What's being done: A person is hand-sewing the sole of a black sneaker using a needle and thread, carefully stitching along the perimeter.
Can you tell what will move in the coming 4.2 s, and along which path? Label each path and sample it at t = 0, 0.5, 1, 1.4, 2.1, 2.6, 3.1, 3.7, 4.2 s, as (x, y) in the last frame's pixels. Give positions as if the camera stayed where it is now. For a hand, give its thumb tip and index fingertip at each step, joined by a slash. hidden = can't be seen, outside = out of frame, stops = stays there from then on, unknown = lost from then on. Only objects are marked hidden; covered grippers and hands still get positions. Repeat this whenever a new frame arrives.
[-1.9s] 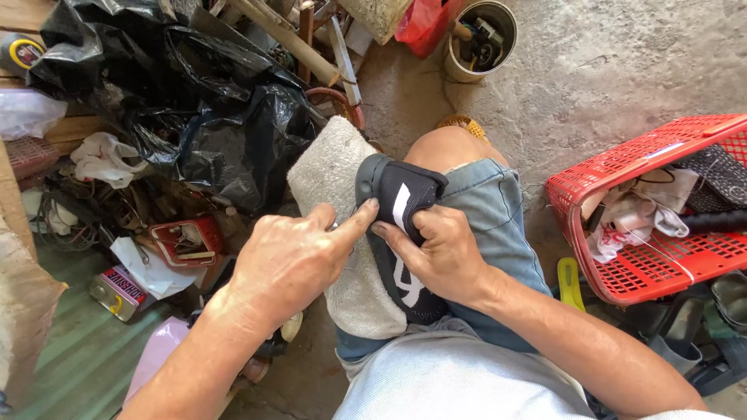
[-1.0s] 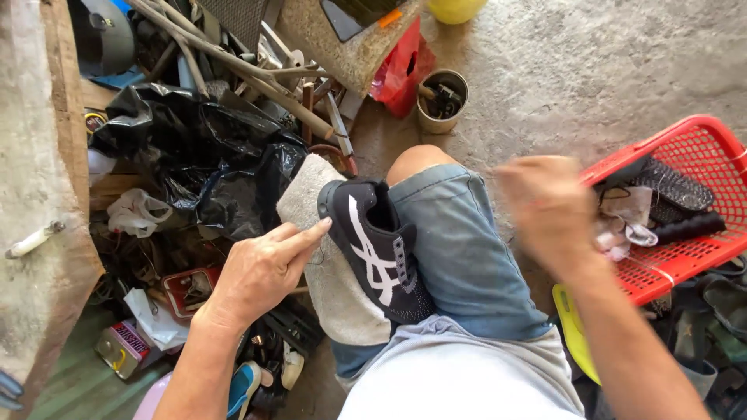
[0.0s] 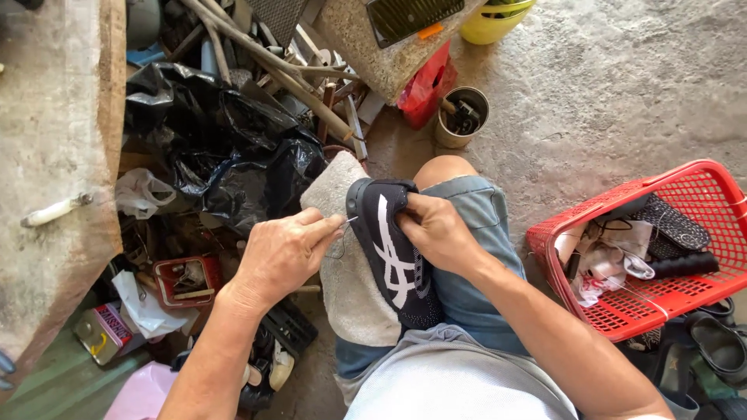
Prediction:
sewing awl needle: (347, 222) (354, 218) (325, 217) (330, 222) (339, 233) (320, 242) (321, 231) (296, 204) (349, 214)
black sewing thread: (337, 247) (344, 239) (350, 230) (356, 219) (356, 215) (357, 216) (359, 220) (359, 222) hidden
left hand: (339, 230)/(343, 223) (342, 225)/(351, 221) (356, 225)/(304, 231) (391, 241)/(343, 207) (357, 223)/(362, 205) (344, 221)/(349, 209) (342, 210)/(350, 204) (326, 207)/(330, 202) (375, 199)/(376, 195)
right hand: (395, 217)/(378, 204) (414, 229)/(406, 227) (416, 212)/(402, 204) (430, 222)/(427, 222) (386, 226)/(386, 172) (383, 229)/(384, 171) (384, 230)/(390, 166) (382, 229)/(386, 175) (383, 228)/(387, 173)

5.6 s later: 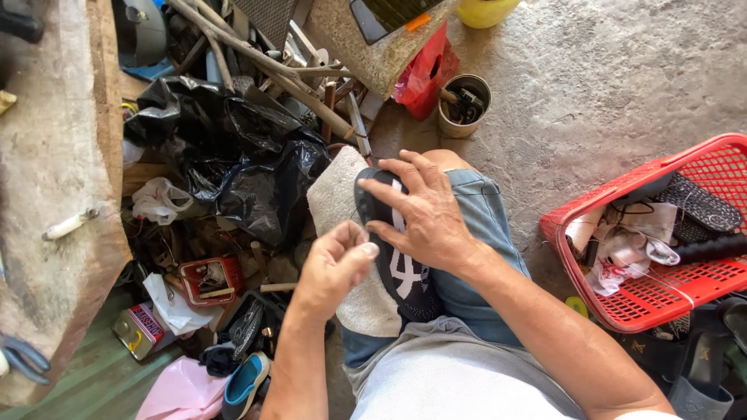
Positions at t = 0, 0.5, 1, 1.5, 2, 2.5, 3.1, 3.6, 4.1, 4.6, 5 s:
black sneaker with white stripes: (397, 249) (400, 250) (400, 244) (402, 241) (402, 241) (402, 241) (402, 241) (405, 242) (405, 242) stops
sewing awl needle: hidden (337, 276) hidden hidden hidden (343, 249) (335, 254) (328, 260) (328, 262) (329, 265) (356, 266)
black sewing thread: hidden hidden (340, 218) (347, 233) (474, 222) (472, 221) (361, 225) (360, 241) (349, 249) (351, 229) (335, 260)
left hand: (375, 247)/(375, 249) (361, 253)/(341, 290) (324, 225)/(286, 196) (355, 262)/(340, 302) (368, 233)/(390, 214) (359, 232)/(355, 235) (354, 254)/(359, 247) (332, 261)/(335, 257) (234, 368)/(236, 363) (353, 241)/(335, 209) (369, 243)/(378, 239)
right hand: (369, 226)/(364, 184) (366, 229)/(363, 181) (428, 204)/(430, 186) (457, 199)/(458, 200) (508, 230)/(510, 230) (512, 228)/(512, 226) (432, 212)/(419, 204) (428, 224)/(431, 225) (455, 197)/(477, 215) (478, 201)/(480, 223) (438, 221)/(416, 223)

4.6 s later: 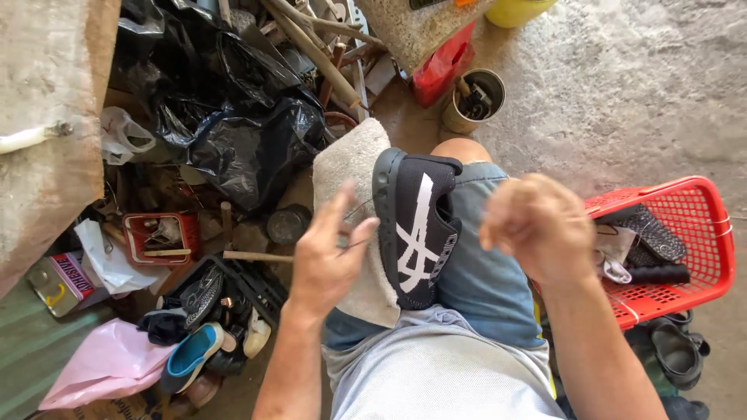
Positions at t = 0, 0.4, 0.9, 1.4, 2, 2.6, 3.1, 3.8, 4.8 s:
black sneaker with white stripes: (414, 229) (422, 228) (431, 226) (422, 226) (414, 252) (415, 249) stops
sewing awl needle: (343, 241) (372, 247) (394, 236) (364, 264) (371, 220) (374, 215) (380, 210) (391, 205) (391, 203)
black sewing thread: (361, 207) (333, 237) (338, 239) (345, 226) (353, 210) (353, 210) (353, 210) (353, 210) hidden
left hand: (375, 220)/(359, 182) (391, 225)/(400, 221) (408, 209)/(414, 207) (384, 243)/(368, 220) (355, 261)/(361, 225) (346, 250)/(366, 219) (351, 247)/(372, 215) (364, 233)/(389, 205) (376, 215)/(401, 201)
right hand: (530, 200)/(522, 222) (459, 213)/(437, 212) (470, 243)/(450, 232) (471, 209)/(456, 187) (398, 225)/(398, 221) (399, 224)/(400, 226) (402, 224)/(405, 227) (407, 226)/(423, 237) (409, 218)/(402, 210)

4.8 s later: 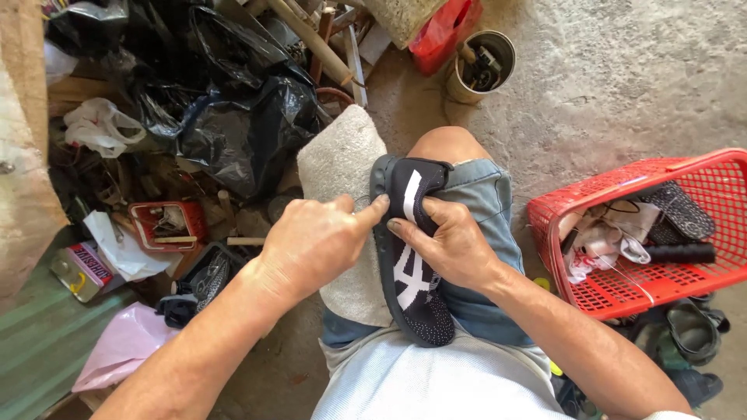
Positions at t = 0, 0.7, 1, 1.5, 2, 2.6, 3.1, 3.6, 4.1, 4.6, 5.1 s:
black sneaker with white stripes: (411, 247) (403, 260) (401, 268) (404, 283) (406, 262) (406, 249) (408, 247) (408, 245) (394, 251) (399, 251) (402, 249)
sewing awl needle: (376, 208) (352, 212) (350, 213) (361, 211) (361, 216) (364, 205) (345, 211) (318, 230) (288, 249) (307, 262) (307, 243)
black sewing thread: hidden hidden hidden hidden hidden hidden hidden (350, 193) (335, 202) (340, 207) (341, 199)
left hand: (360, 223)/(388, 204) (333, 222)/(340, 216) (338, 220)/(342, 221) (353, 218)/(350, 219) (359, 221)/(352, 224) (361, 210)/(355, 213) (365, 222)/(320, 220) (380, 240)/(330, 221) (322, 242)/(317, 239) (343, 256)/(347, 270) (320, 236)/(318, 218)
right hand: (397, 222)/(391, 212) (594, 189)/(590, 176) (445, 218)/(438, 214) (452, 235)/(444, 223) (411, 203)/(398, 193) (408, 208)/(398, 191) (413, 205)/(403, 195) (459, 227)/(444, 216) (403, 228)/(406, 201) (371, 223)/(407, 205) (378, 220)/(413, 219)

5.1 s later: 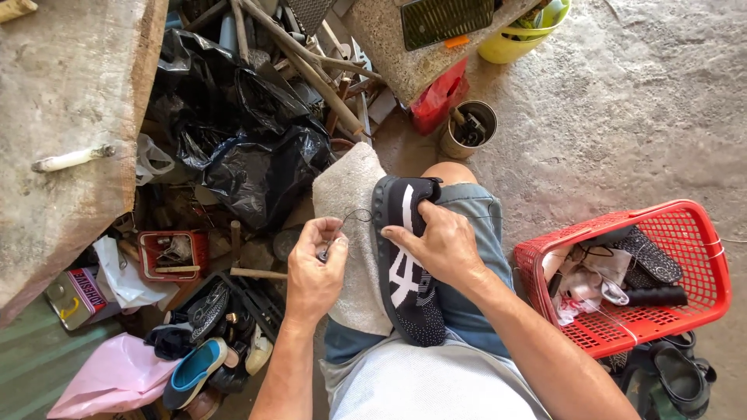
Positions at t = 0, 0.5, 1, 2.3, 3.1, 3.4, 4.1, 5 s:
black sneaker with white stripes: (409, 259) (405, 260) (409, 259) (406, 259) (410, 258) (411, 253) (411, 252) (415, 244)
sewing awl needle: (328, 245) (339, 228) (335, 226) hidden (349, 253) hidden hidden (381, 259)
black sewing thread: (357, 213) (362, 219) (364, 220) (346, 218) hidden hidden (356, 228) (338, 256)
left hand: (340, 240)/(340, 224) (350, 218)/(357, 211) (341, 222)/(357, 215) (379, 251)/(399, 255) (375, 246)/(380, 241) (232, 332)/(239, 327) (332, 236)/(329, 217) (390, 237)/(388, 227)
right hand: (389, 230)/(418, 233) (389, 233)/(417, 232) (391, 232)/(407, 233) (388, 232)/(422, 242) (391, 233)/(408, 237) (434, 212)/(431, 210) (536, 219)/(529, 253) (457, 248)/(443, 235)

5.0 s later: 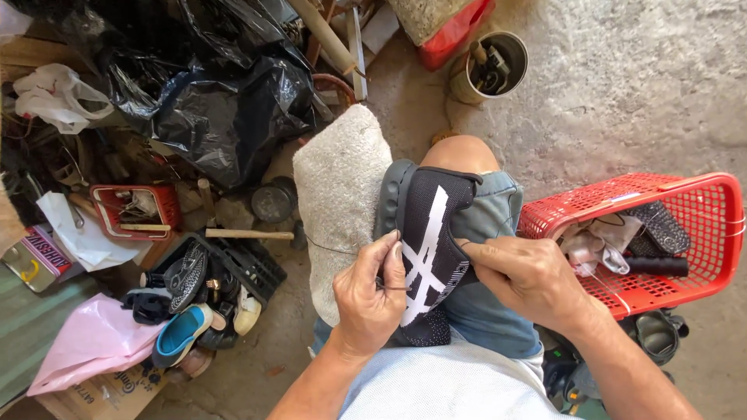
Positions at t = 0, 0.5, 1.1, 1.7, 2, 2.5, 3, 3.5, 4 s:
black sneaker with white stripes: (425, 250) (427, 251) (415, 323) (414, 305) (410, 281) (415, 258) (415, 255) stops
sewing awl needle: (385, 280) (391, 282) (369, 390) (349, 360) (319, 320) (371, 257) (368, 254) (377, 238) (363, 247)
left hand: (396, 251)/(394, 237) (401, 246)/(397, 235) (386, 360)/(383, 348) (373, 334)/(374, 315) (329, 320)/(332, 291) (338, 290)/(363, 264) (336, 294)/(362, 263) (342, 273)/(380, 239) (354, 257)/(392, 224)
right hand: (477, 259)/(461, 245) (481, 284)/(468, 270) (427, 363)/(453, 366) (425, 292)/(412, 270) (397, 287)/(396, 263) (404, 260)/(404, 255) (403, 260)/(401, 253) (404, 258)/(420, 271) (408, 250)/(430, 266)

